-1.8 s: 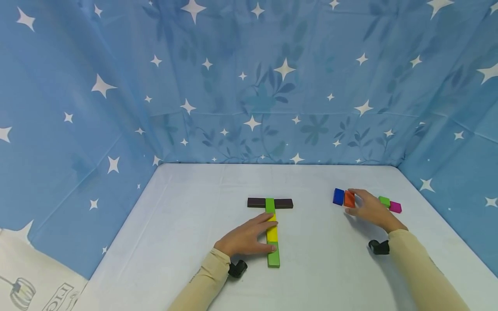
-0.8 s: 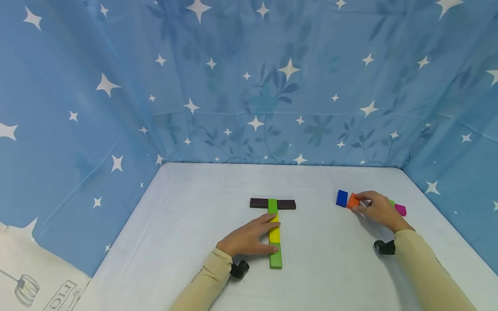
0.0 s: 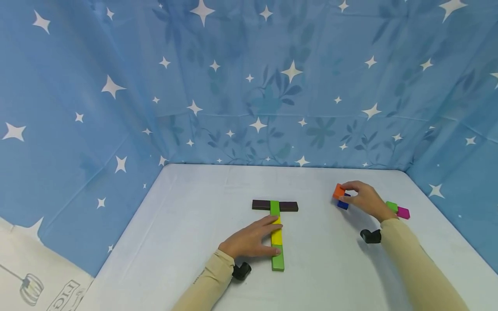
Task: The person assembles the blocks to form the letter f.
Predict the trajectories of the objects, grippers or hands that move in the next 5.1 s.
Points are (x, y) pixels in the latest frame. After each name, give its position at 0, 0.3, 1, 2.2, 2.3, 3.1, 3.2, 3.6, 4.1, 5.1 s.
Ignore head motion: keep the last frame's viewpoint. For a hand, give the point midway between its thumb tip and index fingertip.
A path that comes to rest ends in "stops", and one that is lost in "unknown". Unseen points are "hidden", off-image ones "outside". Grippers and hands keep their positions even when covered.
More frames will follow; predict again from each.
orange block: (339, 192) (327, 190) (294, 187) (274, 193) stops
right hand: (344, 193) (332, 192) (298, 189) (278, 193) (278, 193) (286, 198) (288, 202) (291, 207) (290, 204) (334, 195)

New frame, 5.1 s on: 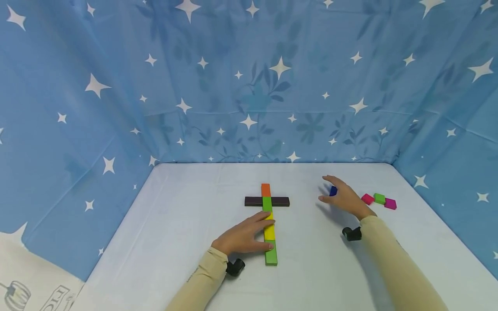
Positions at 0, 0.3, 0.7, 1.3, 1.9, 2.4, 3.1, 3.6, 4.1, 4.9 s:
blue block: (333, 192) (333, 192) (335, 193) (332, 193) (314, 186) (295, 179) (275, 173) (269, 177) stops
right hand: (324, 189) (333, 190) (338, 194) (338, 194) (319, 187) (299, 180) (277, 173) (272, 176) stops

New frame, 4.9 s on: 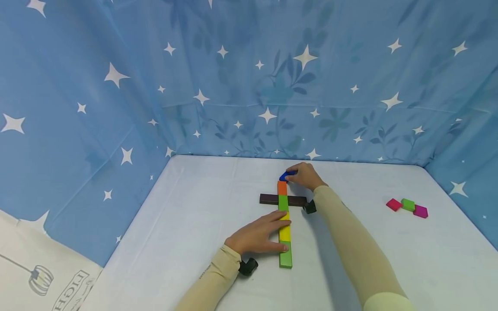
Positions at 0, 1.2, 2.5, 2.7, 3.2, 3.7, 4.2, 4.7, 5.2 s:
small red block: (394, 205) (394, 205) hidden hidden (394, 204) (395, 205) (382, 198) (357, 188) (328, 177)
right hand: (290, 174) (295, 171) (361, 184) (373, 189) (396, 205) (402, 208) (387, 200) (360, 188) (332, 177)

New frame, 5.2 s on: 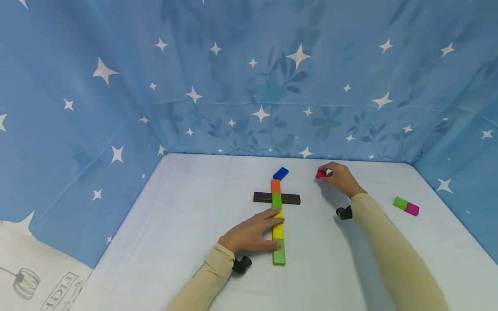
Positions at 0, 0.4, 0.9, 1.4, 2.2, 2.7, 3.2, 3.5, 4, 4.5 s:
small red block: (321, 175) (305, 171) (294, 170) stops
right hand: (324, 175) (307, 171) (297, 171) (296, 170) (295, 170) (298, 167) (319, 169) (345, 175) (380, 189) unknown

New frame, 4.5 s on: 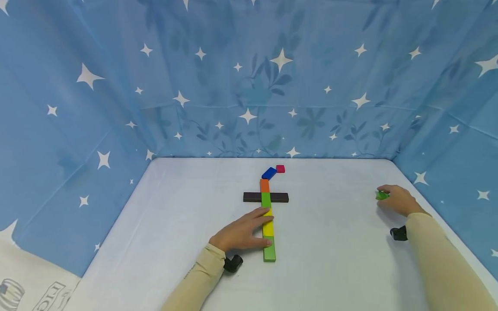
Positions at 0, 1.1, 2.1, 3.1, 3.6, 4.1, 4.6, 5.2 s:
small green block: hidden (362, 190) (327, 179) (299, 172) (292, 171) stops

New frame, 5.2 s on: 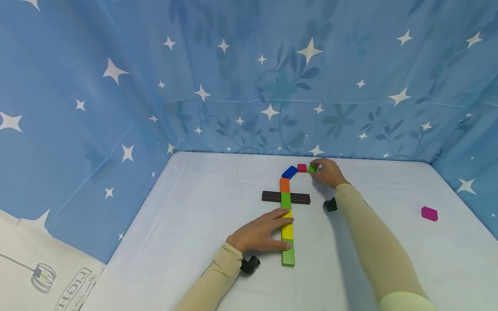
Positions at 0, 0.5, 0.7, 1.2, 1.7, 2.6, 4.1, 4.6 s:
small magenta block: (430, 213) (430, 213) (430, 213) (430, 213) (430, 213) (430, 213) (390, 197) (370, 189)
right hand: (315, 169) (318, 169) (322, 169) (348, 176) (382, 186) (425, 211) (394, 199) (374, 191)

